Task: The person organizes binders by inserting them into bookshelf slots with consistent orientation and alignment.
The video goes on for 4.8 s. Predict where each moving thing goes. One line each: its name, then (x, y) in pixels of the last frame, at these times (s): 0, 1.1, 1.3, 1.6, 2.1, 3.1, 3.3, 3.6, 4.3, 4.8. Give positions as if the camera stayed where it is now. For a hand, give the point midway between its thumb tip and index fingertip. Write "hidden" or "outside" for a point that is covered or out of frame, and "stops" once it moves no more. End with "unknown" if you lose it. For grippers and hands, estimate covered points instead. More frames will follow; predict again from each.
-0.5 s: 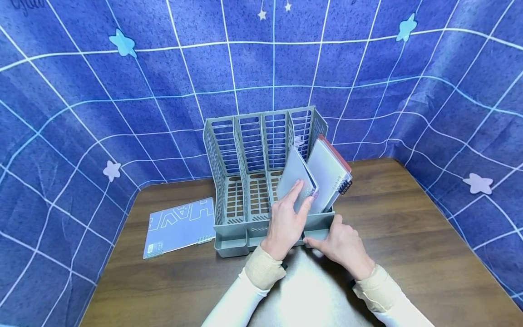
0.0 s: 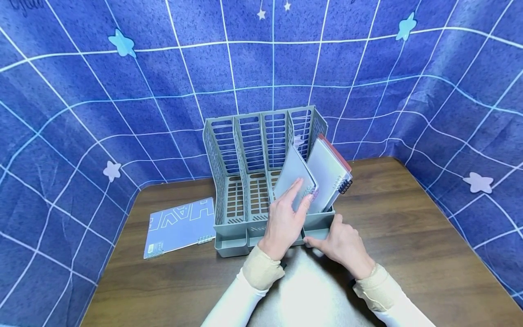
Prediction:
translucent blue binder with white HAVE lettering: (181, 226) (181, 226) (181, 226) (181, 226) (180, 225) (178, 225) (178, 225) (177, 226) (175, 220) (173, 216)
left hand: (301, 187) (198, 184) (187, 188) (193, 205) (208, 228) (205, 234) (204, 233) (203, 238) (196, 221) (185, 216)

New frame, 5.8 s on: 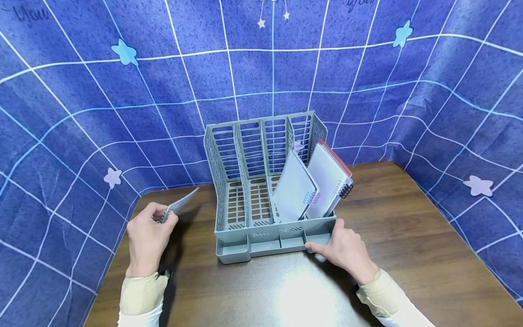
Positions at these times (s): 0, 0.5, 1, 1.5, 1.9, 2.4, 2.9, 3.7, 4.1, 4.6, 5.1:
translucent blue binder with white HAVE lettering: (174, 209) (169, 209) (168, 210) (175, 201) (186, 193) (213, 182) (238, 172) (258, 163) (271, 165) (285, 173) (287, 178)
left hand: (164, 213) (149, 208) (134, 209) (132, 210) (144, 204) (173, 193) (204, 180) (231, 174) (252, 169) (278, 171) (290, 180)

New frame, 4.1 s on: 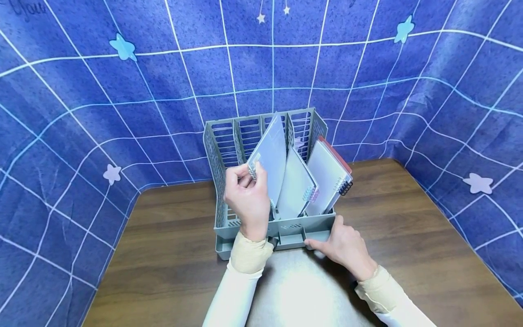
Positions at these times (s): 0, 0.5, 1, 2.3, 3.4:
translucent blue binder with white HAVE lettering: (270, 162) (285, 170) (287, 175) (292, 178) (290, 180)
left hand: (251, 166) (277, 168) (289, 178) (303, 194) (297, 196)

